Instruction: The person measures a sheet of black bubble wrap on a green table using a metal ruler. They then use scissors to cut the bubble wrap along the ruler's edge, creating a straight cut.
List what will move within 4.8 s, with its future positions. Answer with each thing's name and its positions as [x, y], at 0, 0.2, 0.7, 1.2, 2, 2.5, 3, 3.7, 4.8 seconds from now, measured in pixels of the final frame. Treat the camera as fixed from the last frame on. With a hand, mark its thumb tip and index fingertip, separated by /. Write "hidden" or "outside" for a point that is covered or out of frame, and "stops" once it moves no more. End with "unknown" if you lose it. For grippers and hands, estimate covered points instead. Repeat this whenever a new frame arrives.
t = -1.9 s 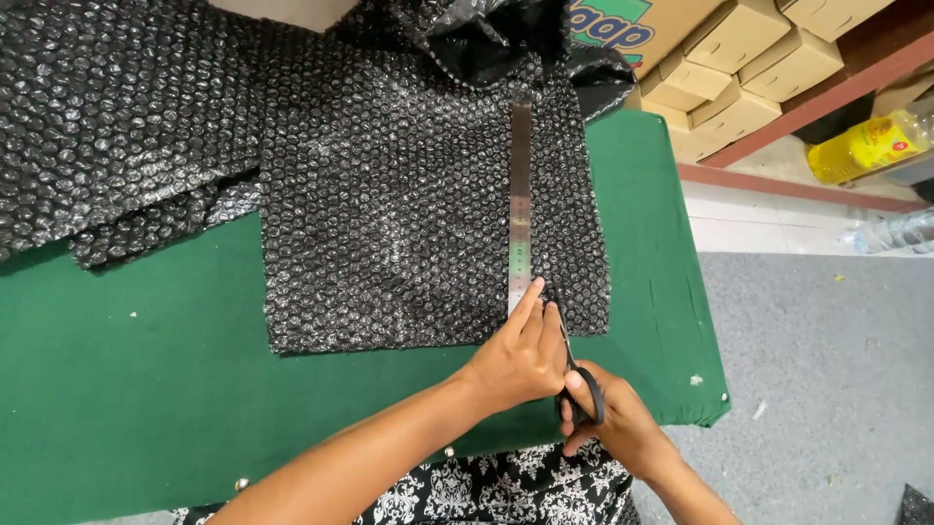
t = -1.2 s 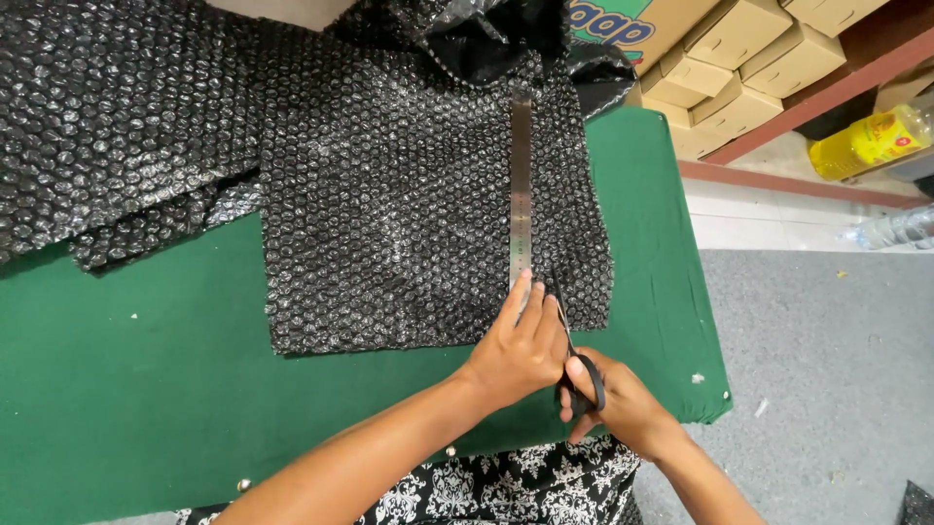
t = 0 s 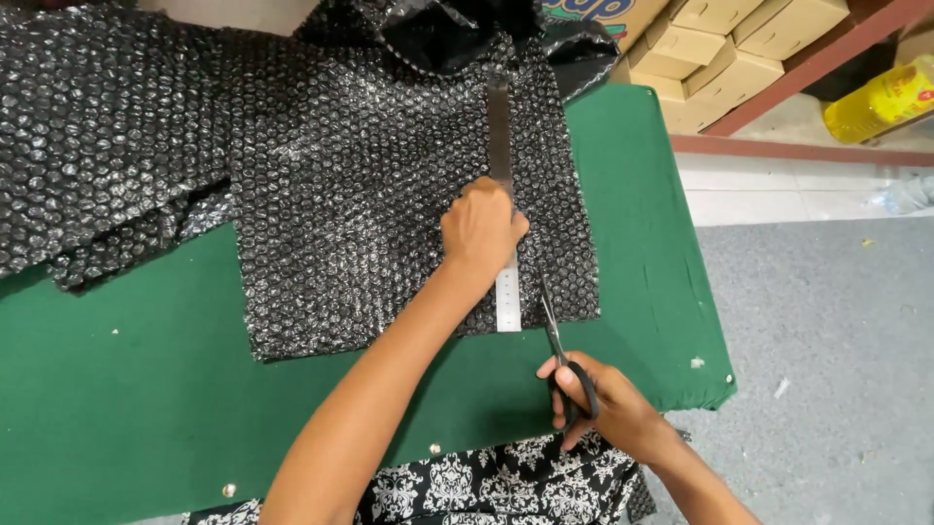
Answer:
black-handled scissors: [558, 347] [557, 346] [556, 345] [553, 341] [553, 330] [551, 324] [550, 324] [551, 320] [548, 311]
metal ruler: [504, 204] [502, 203] [443, 207] stops
left hand: [516, 217]/[485, 206] [514, 221]/[490, 213] [443, 228]/[424, 215] [525, 314]/[518, 326] [532, 305]/[541, 276] [519, 295]/[516, 246] [519, 294]/[517, 248] [521, 295]/[520, 250] [525, 299]/[523, 253]
right hand: [559, 370]/[541, 381] [560, 367]/[539, 378] [560, 366]/[539, 377] [563, 366]/[535, 373] [554, 346]/[535, 361] [550, 346]/[534, 360] [548, 347]/[536, 361] [547, 345]/[537, 361] [541, 334]/[535, 349]

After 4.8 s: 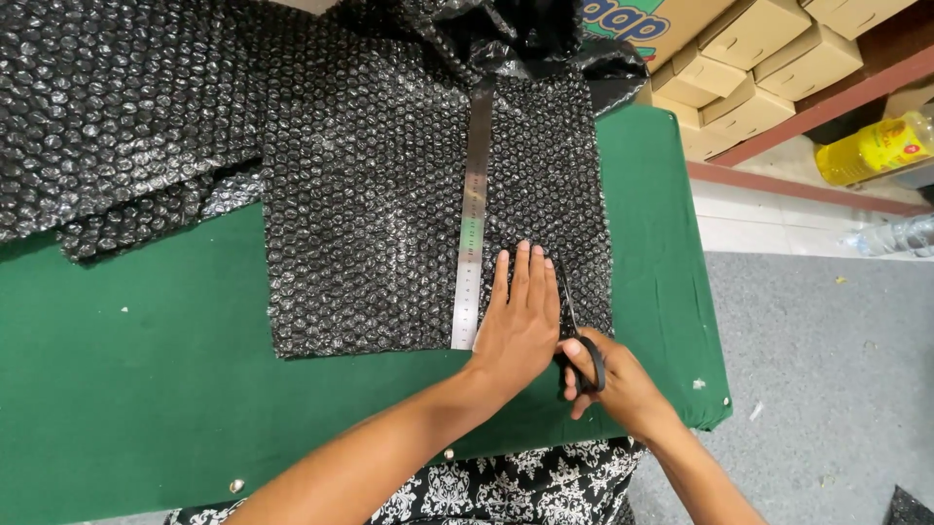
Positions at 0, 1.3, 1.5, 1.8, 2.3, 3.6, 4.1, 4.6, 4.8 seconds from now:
black-handled scissors: [571, 322] [574, 309] [570, 305] [569, 304] [569, 303] [572, 299] [574, 293] stops
right hand: [565, 345]/[553, 359] [569, 333]/[564, 354] [562, 327]/[555, 346] [562, 326]/[554, 343] [563, 325]/[553, 341] [562, 317]/[561, 344] [562, 314]/[561, 337] [560, 310]/[555, 329] [558, 309]/[554, 328]

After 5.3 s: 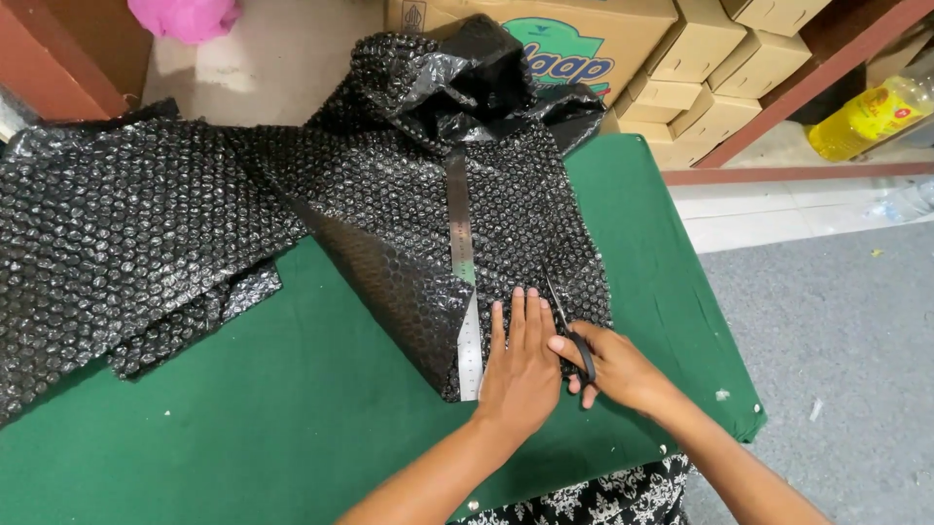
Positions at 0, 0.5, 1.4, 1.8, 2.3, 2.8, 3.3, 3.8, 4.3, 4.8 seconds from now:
black-handled scissors: [562, 318] [560, 312] [557, 307] [558, 304] [559, 305] [555, 294] stops
right hand: [550, 343]/[554, 358] [551, 335]/[563, 360] [540, 329]/[565, 351] [539, 328]/[573, 347] [554, 331]/[562, 354] [550, 317]/[560, 344] [541, 312]/[556, 342] stops

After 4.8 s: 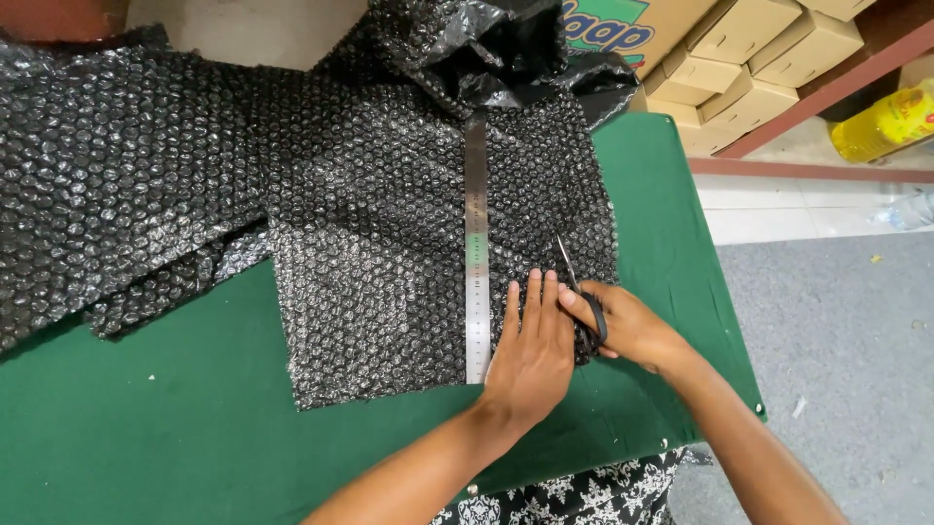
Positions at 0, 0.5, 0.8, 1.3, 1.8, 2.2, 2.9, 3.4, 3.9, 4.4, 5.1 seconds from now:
black-handled scissors: [572, 273] [569, 270] [568, 268] [567, 265] [568, 262] [572, 268] [570, 256] stops
right hand: [560, 292]/[575, 322] [555, 281]/[574, 318] [554, 282]/[574, 316] [556, 279]/[573, 310] [556, 284]/[584, 311] [558, 283]/[577, 313] [557, 270]/[572, 303] [554, 273]/[584, 303] [556, 267]/[565, 298] stops

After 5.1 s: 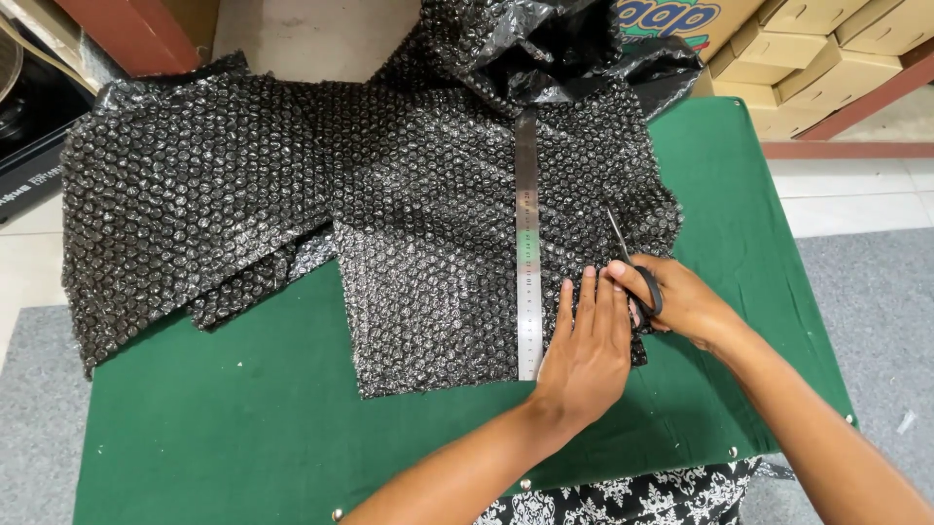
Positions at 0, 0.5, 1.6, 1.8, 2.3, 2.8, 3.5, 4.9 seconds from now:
black-handled scissors: [625, 249] [632, 265] [703, 265] [722, 228] [708, 252] [707, 256] [748, 263] [748, 263]
metal ruler: [528, 241] [528, 241] [528, 241] [528, 241] [528, 241] [528, 241] [523, 248] [628, 243]
black bubble wrap sheet: [496, 239] [495, 237] [476, 233] [476, 233] [475, 233] [483, 237] [494, 238] [494, 238]
left hand: [616, 335]/[620, 287] [611, 333]/[614, 284] [465, 267]/[435, 207] [474, 281]/[454, 217] [504, 317]/[497, 255] [476, 303]/[466, 250] [506, 327]/[483, 258] [608, 387]/[595, 296]
right hand: [612, 263]/[621, 295] [620, 283]/[632, 317] [653, 301]/[652, 292] [670, 266]/[701, 248] [674, 283]/[724, 275] [683, 286]/[712, 271] [500, 226]/[535, 223] [607, 330]/[601, 251]

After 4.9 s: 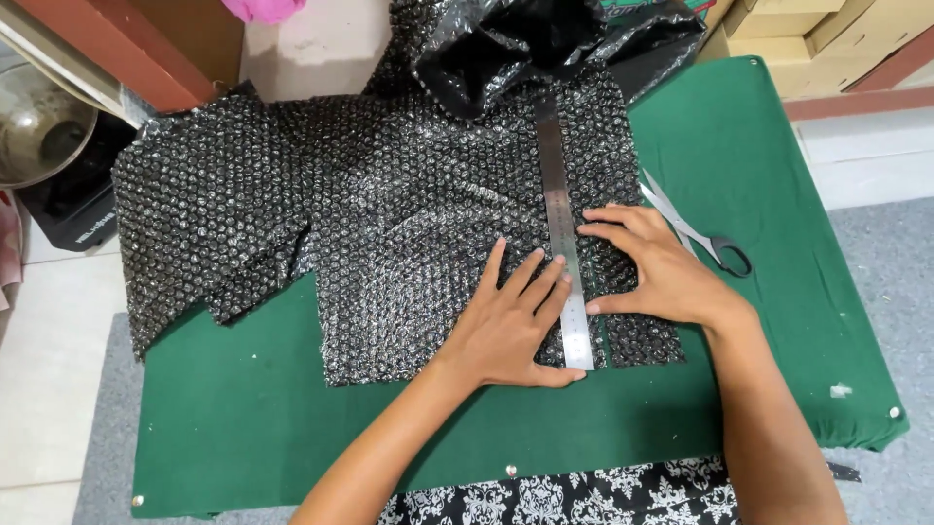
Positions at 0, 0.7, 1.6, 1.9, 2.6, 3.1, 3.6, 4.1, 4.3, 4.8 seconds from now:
right hand: [588, 316]/[582, 235] [609, 314]/[590, 236] [628, 240]/[612, 212] [609, 242]/[608, 212] [608, 241]/[607, 215] [606, 238]/[597, 202] [606, 239]/[597, 202] [609, 238]/[598, 204] [609, 237]/[599, 202] [598, 237]/[590, 203]

